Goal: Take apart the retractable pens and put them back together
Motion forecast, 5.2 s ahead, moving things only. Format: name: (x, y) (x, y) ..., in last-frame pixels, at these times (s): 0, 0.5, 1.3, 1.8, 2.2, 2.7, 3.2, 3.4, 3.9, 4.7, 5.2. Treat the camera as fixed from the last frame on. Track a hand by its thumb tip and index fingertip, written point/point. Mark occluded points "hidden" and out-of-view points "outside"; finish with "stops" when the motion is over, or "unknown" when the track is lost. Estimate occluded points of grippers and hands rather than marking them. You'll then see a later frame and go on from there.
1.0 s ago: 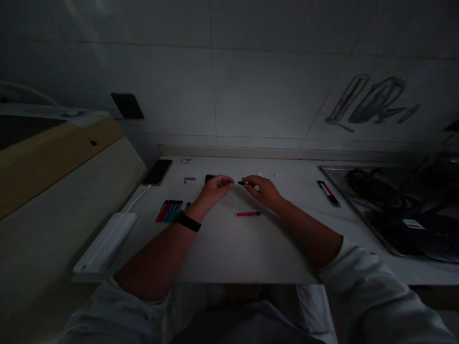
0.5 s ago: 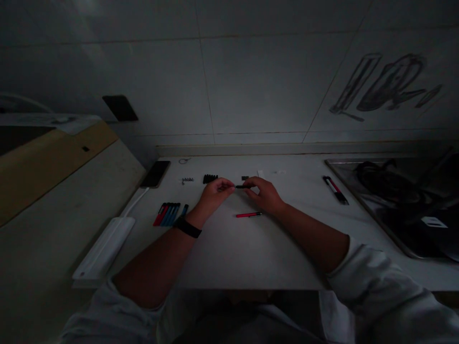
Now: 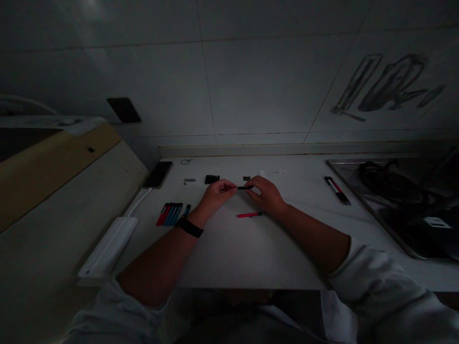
black pen grip section: (244, 187) (243, 188) (243, 189) (242, 189) (240, 191) (239, 190) (239, 190) (239, 190) (239, 189) (234, 180) (235, 181)
right hand: (245, 190)/(244, 188) (246, 191)/(243, 188) (247, 193)/(245, 187) (247, 192)/(245, 190) (245, 194)/(242, 188) (256, 183)/(252, 177) (257, 184)/(255, 183) (252, 188)/(251, 188) (247, 185)/(248, 184) (270, 171)/(267, 170) (274, 179)/(269, 178)

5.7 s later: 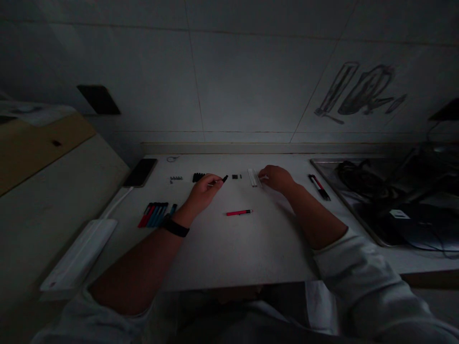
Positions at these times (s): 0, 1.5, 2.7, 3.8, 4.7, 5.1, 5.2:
red pen barrel: (238, 212) (238, 212) (238, 212) (246, 172) (239, 182) stops
thin white ink refill: (261, 179) (237, 184) (227, 174) (229, 174) (229, 183) hidden hidden
right hand: (263, 179)/(259, 178) (245, 183)/(242, 185) (240, 182)/(240, 183) (243, 174)/(242, 174) (239, 184)/(237, 182) stops

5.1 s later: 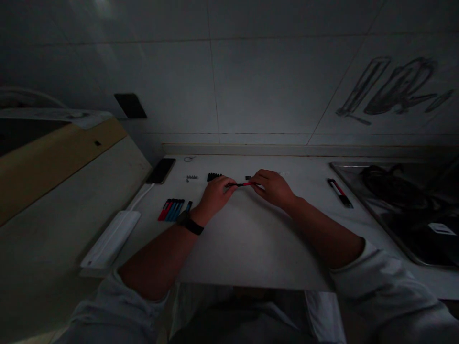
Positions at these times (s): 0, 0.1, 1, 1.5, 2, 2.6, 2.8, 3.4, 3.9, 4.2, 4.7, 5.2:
red pen barrel: (250, 184) (250, 185) (250, 186) (242, 172) (243, 172) (248, 182) (248, 183) (254, 186) (254, 186) (253, 188) (254, 187) (253, 177)
black pen grip section: (236, 185) (236, 186) (235, 186) (227, 178) (228, 178) (235, 183) (234, 184) (239, 189) (238, 189) (240, 190) (241, 190) (241, 183)
left hand: (236, 187)/(237, 186) (236, 187)/(237, 186) (235, 188)/(236, 186) (228, 179)/(227, 178) (229, 180)/(228, 178) (233, 186)/(233, 183) (235, 186)/(234, 182) (236, 187)/(238, 189) (238, 192)/(237, 184) (237, 188)/(238, 191) (238, 190)/(239, 192) (239, 186)/(238, 185)
right hand: (252, 185)/(249, 183) (252, 185)/(249, 184) (251, 187)/(246, 185) (257, 176)/(256, 166) (258, 175)/(257, 167) (254, 184)/(251, 182) (255, 185)/(253, 183) (259, 187)/(257, 186) (258, 188)/(257, 186) (258, 188)/(257, 187) (258, 188)/(256, 187) (259, 183)/(261, 179)

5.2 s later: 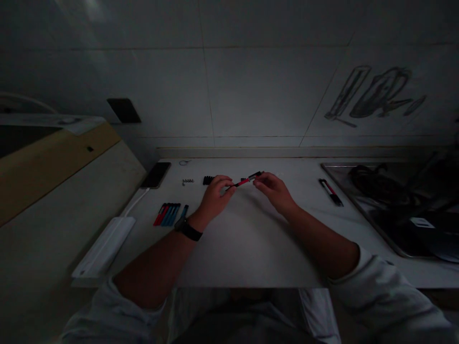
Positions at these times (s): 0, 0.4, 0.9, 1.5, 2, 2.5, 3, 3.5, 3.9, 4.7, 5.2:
red pen barrel: (248, 179) (258, 179) (270, 177) (271, 178) (284, 170) (326, 161) (325, 181) (327, 188) stops
black pen grip section: (237, 185) (249, 190) (266, 191) (267, 190) (279, 182) (317, 173) hidden hidden hidden hidden hidden
left hand: (234, 188)/(234, 187) (242, 196)/(242, 193) (240, 195)/(238, 198) (241, 197)/(240, 200) stops
right hand: (254, 184)/(256, 181) (260, 177)/(261, 177) (269, 175)/(273, 161) (272, 173)/(275, 160) (286, 165)/(291, 153) (326, 157)/(334, 146) (320, 180)/(318, 172) (322, 184)/(318, 180) (322, 184)/(319, 181) (324, 185)/(317, 181) (317, 168)/(314, 159)

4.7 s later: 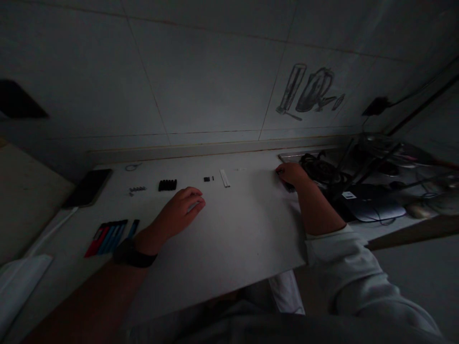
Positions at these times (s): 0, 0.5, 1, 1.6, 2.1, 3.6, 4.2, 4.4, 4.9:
light blue pen barrel: (133, 228) (133, 228) (133, 228) (133, 228) (133, 228) (191, 189) (200, 200) stops
left hand: (204, 203)/(205, 203) (202, 202)/(204, 202) (199, 200)/(202, 201) (149, 174)/(149, 168) (123, 227)/(119, 227) (187, 184)/(188, 186) (202, 197)/(199, 196) (200, 193)/(198, 194) (203, 200)/(202, 198)
right hand: (282, 174)/(277, 171) (274, 160)/(270, 151) (215, 184)/(209, 171) (211, 200)/(206, 199) (211, 201)/(207, 200) (216, 179)/(212, 181) (249, 169)/(248, 163) (248, 170)/(247, 166) (251, 166)/(250, 166)

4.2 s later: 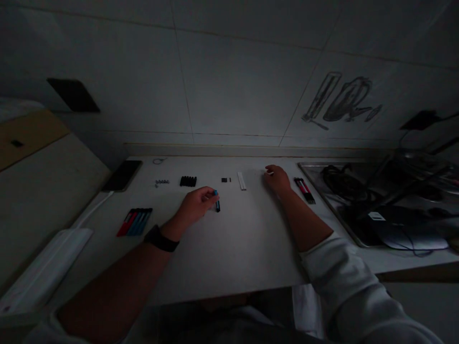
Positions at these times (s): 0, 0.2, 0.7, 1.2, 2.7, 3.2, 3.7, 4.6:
light blue pen barrel: (217, 200) (216, 197) (217, 199) (216, 196) (218, 194) (222, 198) (226, 195) (224, 222)
left hand: (220, 197)/(216, 195) (218, 193)/(216, 193) (220, 200)/(219, 198) (219, 197)/(218, 194) (218, 196)/(217, 192) (219, 195)/(218, 193) (210, 188)/(213, 185) (157, 187)/(157, 187)
right hand: (266, 174)/(265, 169) (265, 175)/(264, 171) (269, 172)/(268, 172) (245, 177)/(246, 176) (226, 196)/(224, 189) (222, 203)/(222, 201) (226, 198)/(226, 196) (228, 225)/(223, 223)

